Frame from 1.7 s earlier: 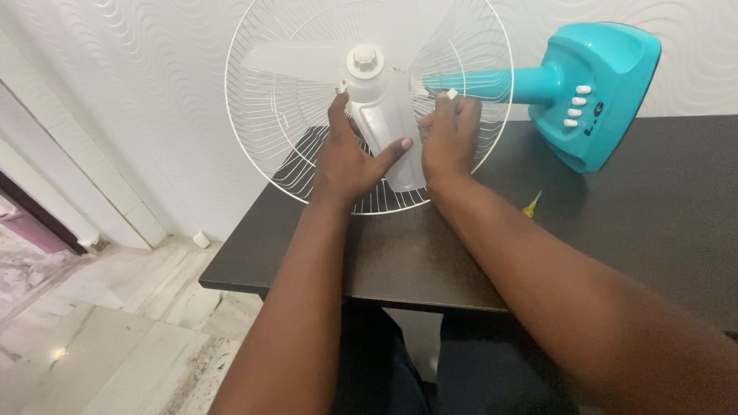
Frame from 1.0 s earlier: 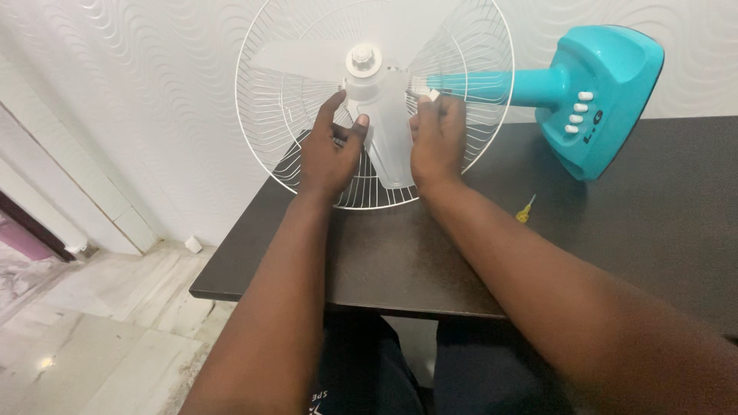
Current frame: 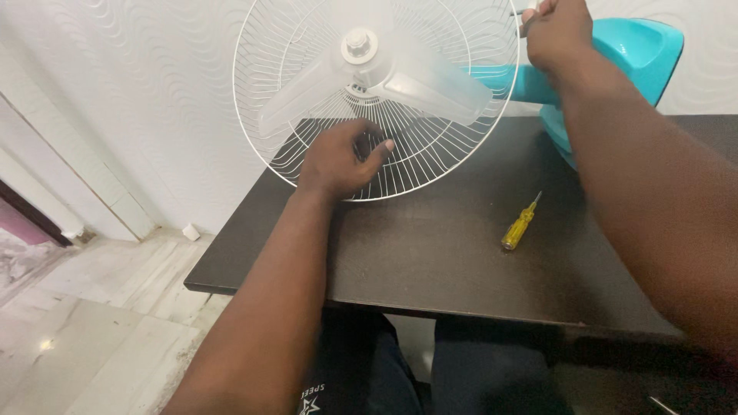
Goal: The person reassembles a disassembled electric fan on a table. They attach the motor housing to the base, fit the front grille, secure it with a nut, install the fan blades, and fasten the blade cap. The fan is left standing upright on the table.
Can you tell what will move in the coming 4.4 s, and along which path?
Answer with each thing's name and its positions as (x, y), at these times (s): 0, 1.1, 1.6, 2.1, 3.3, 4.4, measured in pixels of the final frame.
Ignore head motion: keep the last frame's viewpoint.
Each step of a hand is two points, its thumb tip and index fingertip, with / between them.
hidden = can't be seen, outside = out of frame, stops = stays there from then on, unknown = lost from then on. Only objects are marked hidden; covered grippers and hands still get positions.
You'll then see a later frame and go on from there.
small white knob with bolt: (529, 12) (503, 43) (472, 45) (456, 44) (455, 57) (456, 57)
left hand: (392, 147)/(377, 140) (441, 176)/(443, 155) (438, 170)/(436, 160) (439, 173)/(434, 162) stops
right hand: (528, 16)/(542, 21) (504, 49)/(516, 39) (474, 43)/(474, 39) (467, 34)/(460, 34) (469, 55)/(468, 55) (471, 50)/(463, 50)

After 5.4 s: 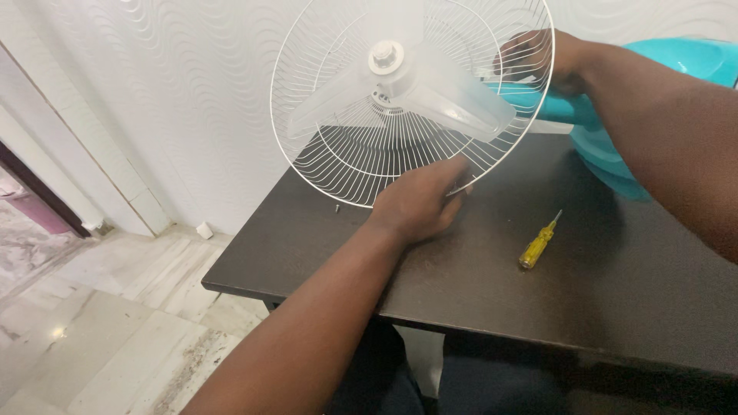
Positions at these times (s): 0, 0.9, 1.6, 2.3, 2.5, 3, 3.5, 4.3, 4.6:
turquoise table fan with white grille: (461, 90) (471, 93) (477, 62) (496, 24) (491, 27) (494, 36) (494, 46) (503, 42) (494, 48)
left hand: (462, 192)/(462, 175) (469, 190)/(464, 177) (458, 171)/(453, 168) (426, 96)/(428, 98) (420, 76)/(422, 80) (402, 76)/(413, 64) (411, 100)/(414, 80) (420, 131)/(422, 87) (463, 165)/(456, 149)
right hand: (499, 66)/(494, 67) (518, 114)/(509, 67) (508, 103)/(514, 44) (476, 35)/outside (500, 1)/outside (476, 45)/(506, 13) (463, 97)/(506, 41) (483, 150)/(504, 127) (482, 150)/(497, 136)

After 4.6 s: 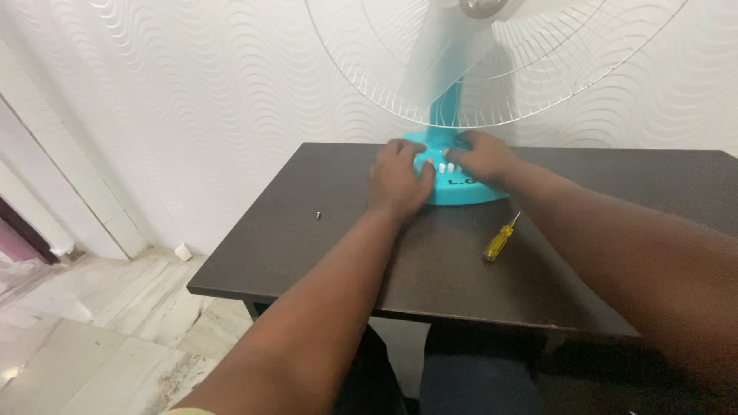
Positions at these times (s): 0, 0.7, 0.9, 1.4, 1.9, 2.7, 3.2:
turquoise table fan with white grille: (452, 63) (451, 47) stops
left hand: (430, 168)/(423, 154) (437, 166)/(430, 164) (437, 166)/(430, 165) (441, 162)/(435, 160) (439, 158)/(434, 146) (348, 169)/(389, 145) (346, 173)/(384, 149)
right hand: (448, 155)/(461, 143) (461, 164)/(471, 150) (476, 168)/(477, 153) (506, 159)/(504, 170) (513, 169)/(525, 174) (591, 171)/(524, 151) (579, 173)/(516, 156)

